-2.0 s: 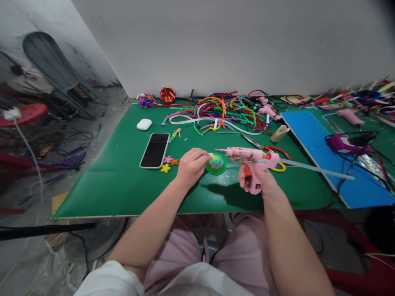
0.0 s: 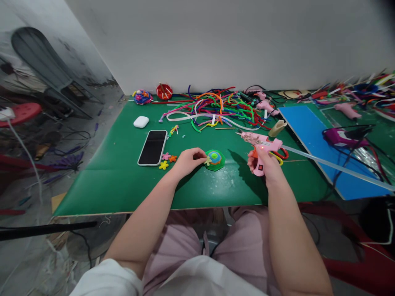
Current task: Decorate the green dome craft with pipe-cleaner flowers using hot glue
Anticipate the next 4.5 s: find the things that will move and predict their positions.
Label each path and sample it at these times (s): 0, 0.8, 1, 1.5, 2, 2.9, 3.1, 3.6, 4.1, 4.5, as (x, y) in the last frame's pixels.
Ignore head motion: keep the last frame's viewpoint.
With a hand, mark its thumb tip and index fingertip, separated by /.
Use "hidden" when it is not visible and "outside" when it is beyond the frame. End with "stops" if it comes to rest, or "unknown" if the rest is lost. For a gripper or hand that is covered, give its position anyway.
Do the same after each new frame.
pink hot glue gun: (263, 145) (258, 146) (258, 146) (255, 147) (241, 148) (241, 148) (238, 150) (243, 148) stops
green pipe-cleaner dome craft: (214, 160) (214, 160) (214, 160) (214, 160) (214, 160) (214, 158) (210, 161) (210, 160) (210, 157) (208, 153)
left hand: (208, 159)/(206, 159) (207, 160)/(206, 160) (208, 161)/(206, 160) (208, 161)/(205, 160) (209, 161)/(204, 160) (214, 167)/(211, 143) (215, 171)/(213, 143) (211, 168)/(214, 144) (216, 169)/(210, 142) (211, 163)/(205, 137)
right hand: (257, 146)/(250, 155) (251, 148)/(246, 156) (251, 148)/(247, 156) (246, 149)/(243, 157) (228, 153)/(227, 151) (230, 151)/(229, 151) (227, 154)/(225, 152) (233, 150)/(231, 153) stops

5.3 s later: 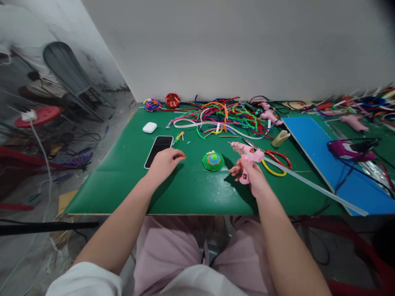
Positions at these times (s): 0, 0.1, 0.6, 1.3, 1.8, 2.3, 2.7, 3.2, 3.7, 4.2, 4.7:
pink hot glue gun: (249, 155) (249, 155) (243, 158) (248, 164) (247, 166) (248, 166) (248, 165) (248, 166) (249, 166) (248, 166) (257, 158)
orange pipe-cleaner flower: (183, 155) (190, 149) (210, 162) (210, 157) (210, 160) (211, 160) (211, 160) (211, 161) (211, 160) (211, 161) (209, 157)
left hand: (185, 157)/(185, 156) (190, 151)/(191, 149) (204, 164)/(209, 162) (201, 163)/(208, 160) (203, 165)/(209, 162) (204, 165)/(210, 163) (205, 165)/(209, 163) (205, 165)/(210, 163) (204, 165)/(210, 163) (205, 165)/(210, 163) (202, 161)/(208, 159)
right hand: (240, 157)/(237, 164) (242, 158)/(238, 164) (243, 162)/(233, 171) (245, 171)/(235, 174) (244, 174)/(241, 183) (243, 174)/(233, 176) (244, 174)/(235, 179) (243, 175)/(238, 183) (244, 175)/(242, 186) (244, 175)/(238, 182) (252, 164)/(246, 172)

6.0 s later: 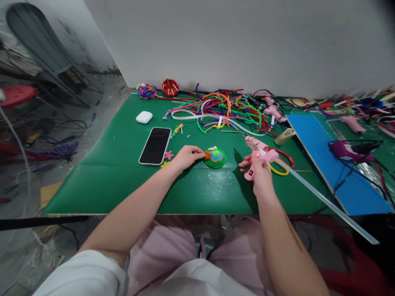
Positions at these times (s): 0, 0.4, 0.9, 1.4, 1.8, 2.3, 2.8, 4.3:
pink hot glue gun: (260, 153) (260, 153) (257, 152) (242, 152) (241, 153) (240, 153) (250, 151) (245, 148)
left hand: (207, 155)/(205, 157) (207, 156)/(205, 158) (201, 153)/(204, 153) (204, 158)/(207, 157) (206, 158)/(208, 158) (206, 159)/(208, 158) (205, 154)/(206, 152) (204, 156)/(207, 149)
right hand: (252, 152)/(246, 158) (252, 152)/(246, 158) (246, 154)/(242, 158) (231, 155)/(230, 156) (229, 156)/(230, 158) (229, 156)/(229, 158) (239, 153)/(237, 155) (236, 155)/(240, 154)

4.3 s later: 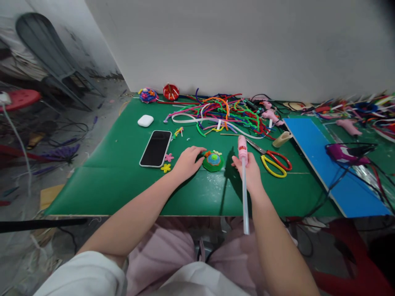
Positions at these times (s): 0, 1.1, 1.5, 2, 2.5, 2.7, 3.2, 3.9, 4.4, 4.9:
orange pipe-cleaner flower: (207, 155) (208, 152) (208, 152) (213, 155) stops
left hand: (203, 158)/(206, 151) (199, 153)/(200, 148) (207, 153)/(208, 148) (213, 161)/(214, 156) (214, 162)/(214, 159) (213, 162)/(212, 162) (214, 159)/(214, 159) (214, 158)/(216, 156) (214, 161)/(215, 158) (211, 156)/(212, 156)
right hand: (234, 158)/(238, 157) (215, 166)/(219, 159) (213, 166)/(214, 162) (220, 159)/(218, 154) (218, 159)/(215, 158) stops

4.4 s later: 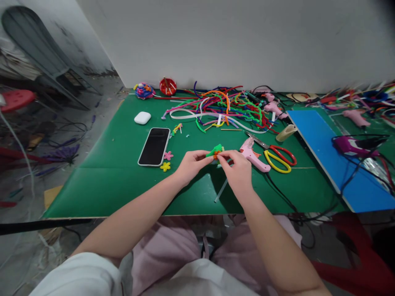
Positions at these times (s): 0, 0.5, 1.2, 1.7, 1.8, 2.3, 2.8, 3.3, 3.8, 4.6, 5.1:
pale yellow pipe-cleaner flower: hidden hidden (224, 149) (224, 148) (224, 148) (223, 147) (223, 149) (216, 143) (208, 141) (211, 144) (215, 146)
orange pipe-cleaner flower: (217, 154) (214, 155) (214, 157) (214, 157) (214, 157) (216, 154) (214, 155) (210, 151) (211, 152) (213, 154) (207, 151)
left hand: (215, 158)/(216, 155) (212, 153)/(213, 153) (212, 154)/(214, 153) (214, 156)/(215, 155) (214, 157)/(215, 154) (215, 157)/(215, 152) (215, 159)/(212, 150) (211, 153)/(210, 147) (214, 156)/(213, 148) (215, 158)/(213, 152) (208, 150)/(208, 149)
right hand: (220, 156)/(218, 157) (218, 157)/(216, 157) (219, 157)/(217, 157) (219, 158)/(217, 158) (219, 158)/(216, 157) (220, 157)/(219, 154) (219, 158)/(218, 159) (221, 158)/(220, 156) (217, 157)/(216, 154) (218, 158)/(217, 160) (233, 152)/(231, 153)

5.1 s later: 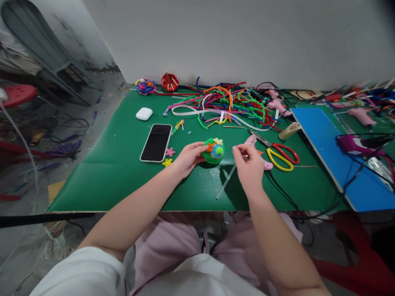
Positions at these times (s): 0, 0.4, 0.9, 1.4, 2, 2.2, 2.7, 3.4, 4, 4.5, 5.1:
green pipe-cleaner dome craft: (213, 151) (210, 148) (212, 143) stops
orange pipe-cleaner flower: (209, 148) (205, 140) stops
pink pipe-cleaner flower: (170, 152) (170, 152) (171, 152) (222, 152) (221, 155) (221, 156) (222, 152) stops
left hand: (210, 147)/(210, 146) (204, 145)/(202, 135) (173, 154)/(172, 151) (221, 153)/(221, 151) (220, 157)/(220, 156) (220, 157)/(220, 155) (221, 155)/(220, 153) (220, 150)/(218, 150) (222, 152)/(220, 150) stops
right hand: (236, 149)/(234, 150) (236, 149)/(234, 151) (235, 151)/(233, 153) (226, 153)/(223, 148) (223, 156)/(219, 155) (223, 157)/(219, 157) (224, 154)/(220, 152) (223, 154)/(221, 147) (225, 153)/(222, 152) (225, 155)/(220, 154) (225, 153)/(221, 150)

